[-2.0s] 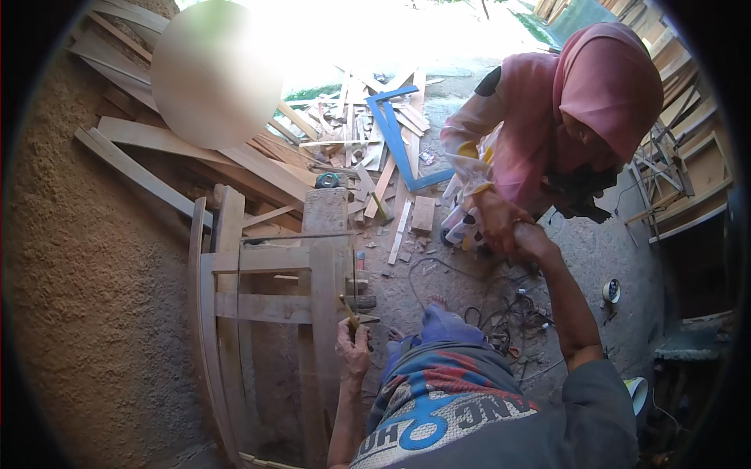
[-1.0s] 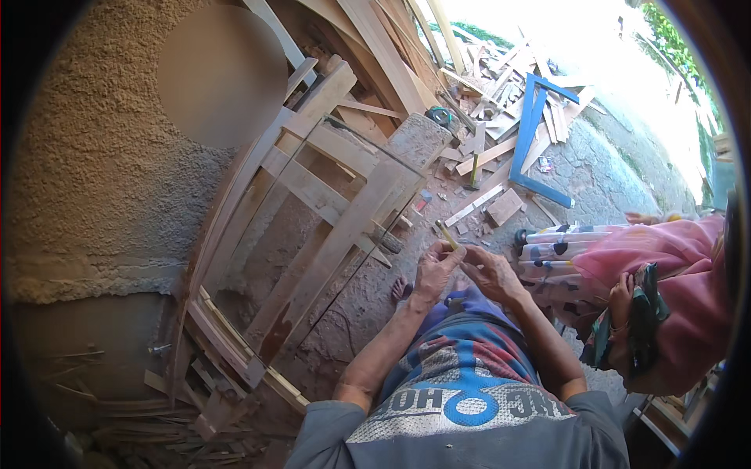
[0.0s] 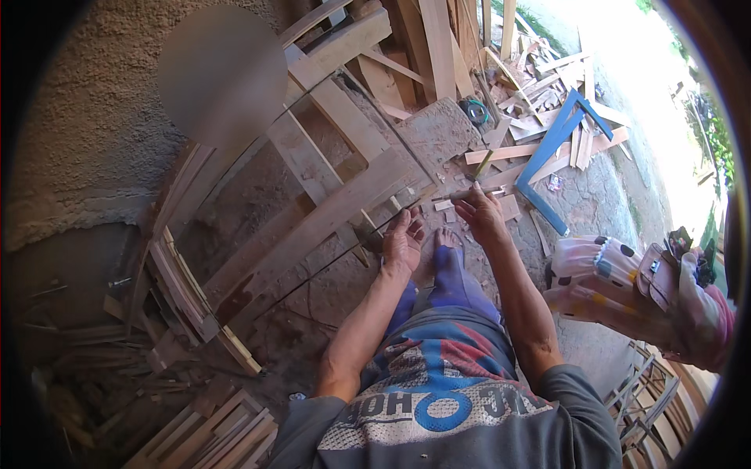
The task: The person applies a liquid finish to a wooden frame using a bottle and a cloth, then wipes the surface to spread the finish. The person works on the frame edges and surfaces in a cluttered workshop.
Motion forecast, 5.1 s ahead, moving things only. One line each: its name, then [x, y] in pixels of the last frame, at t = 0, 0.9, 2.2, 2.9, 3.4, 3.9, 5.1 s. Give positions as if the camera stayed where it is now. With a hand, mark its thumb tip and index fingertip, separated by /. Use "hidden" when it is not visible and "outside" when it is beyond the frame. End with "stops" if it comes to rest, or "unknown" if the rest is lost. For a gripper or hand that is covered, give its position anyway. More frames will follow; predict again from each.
brass-handled glass cutter: [479, 196] [459, 181] [459, 181] [454, 181] [452, 181] [455, 179] [459, 181]
right hand: [475, 182]/[470, 188] [458, 173]/[456, 181] [460, 171]/[456, 178] [453, 173]/[448, 181] [450, 174]/[445, 182] [453, 171]/[451, 180] [462, 171]/[459, 180]

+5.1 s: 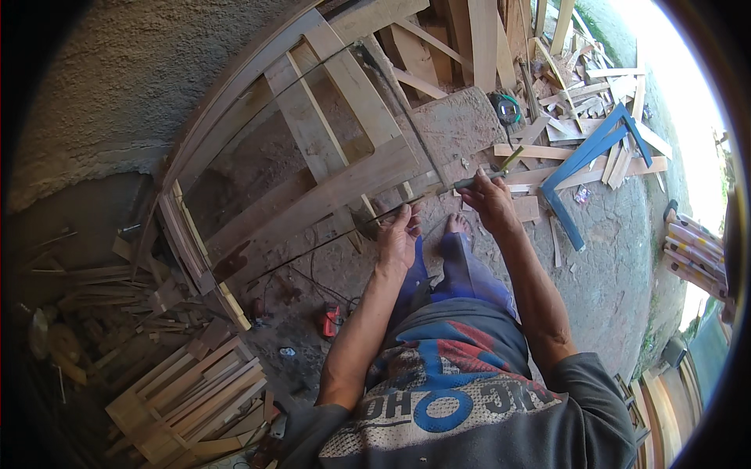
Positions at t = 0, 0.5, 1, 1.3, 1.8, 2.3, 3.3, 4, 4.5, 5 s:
brass-handled glass cutter: [476, 179] [479, 178] [477, 176] [477, 177] [476, 176] [468, 177] [460, 186] [467, 187] stops
left hand: [405, 206]/[408, 204] [416, 200]/[421, 199] [418, 199]/[422, 199] [418, 200]/[422, 199] [418, 199]/[422, 199] [399, 208]/[402, 207] [402, 207]/[405, 207] [401, 209]/[406, 207] [427, 200]/[433, 197] [426, 199]/[432, 197]
right hand: [481, 170]/[477, 178] [479, 171]/[478, 176] [477, 170]/[474, 174] [477, 169]/[475, 173] [476, 169]/[472, 174] [464, 173]/[462, 178] [456, 179]/[449, 184] [470, 178]/[464, 180] [443, 190]/[442, 197] [444, 189]/[442, 196]

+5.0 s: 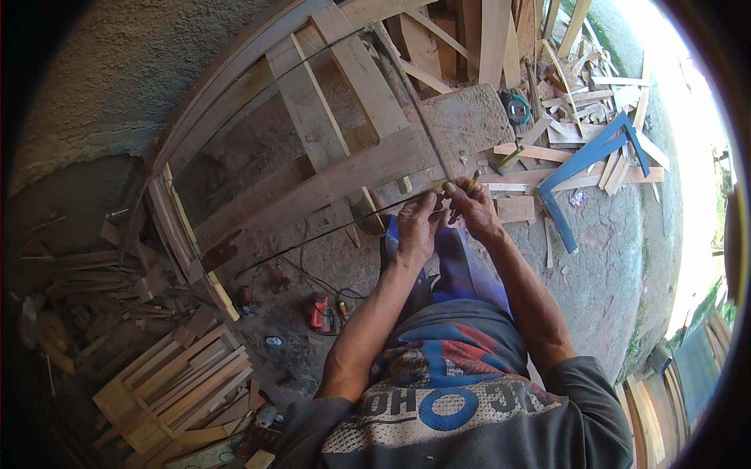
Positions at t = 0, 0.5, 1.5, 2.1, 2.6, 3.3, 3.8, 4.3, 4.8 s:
brass-handled glass cutter: [471, 185] [483, 182] [482, 170] stops
right hand: [448, 186]/[445, 192] [502, 161]/[481, 168] [483, 159]/[470, 171] [479, 161]/[471, 168] [481, 160]/[472, 168] [484, 156]/[474, 165] stops

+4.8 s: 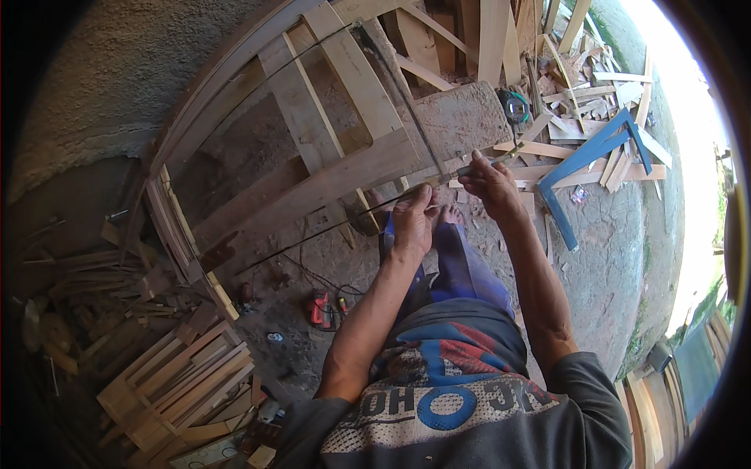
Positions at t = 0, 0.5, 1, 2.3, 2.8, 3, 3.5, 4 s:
brass-handled glass cutter: [479, 166] [480, 170] [478, 171] [489, 183] [490, 180] [498, 164] [296, 98] [243, 100]
left hand: [424, 186]/[428, 188] [424, 187]/[427, 188] [424, 186]/[427, 189] [413, 234]/[421, 232] [319, 255]/[326, 251] [302, 264]/[312, 256] [293, 243]/[302, 237] [300, 247]/[305, 243]
right hand: [478, 153]/[471, 167] [480, 160]/[472, 167] [478, 160]/[472, 169] [476, 185]/[470, 188] [486, 172]/[484, 180] [485, 155]/[486, 153] [303, 103]/[296, 100] [252, 99]/[249, 97]

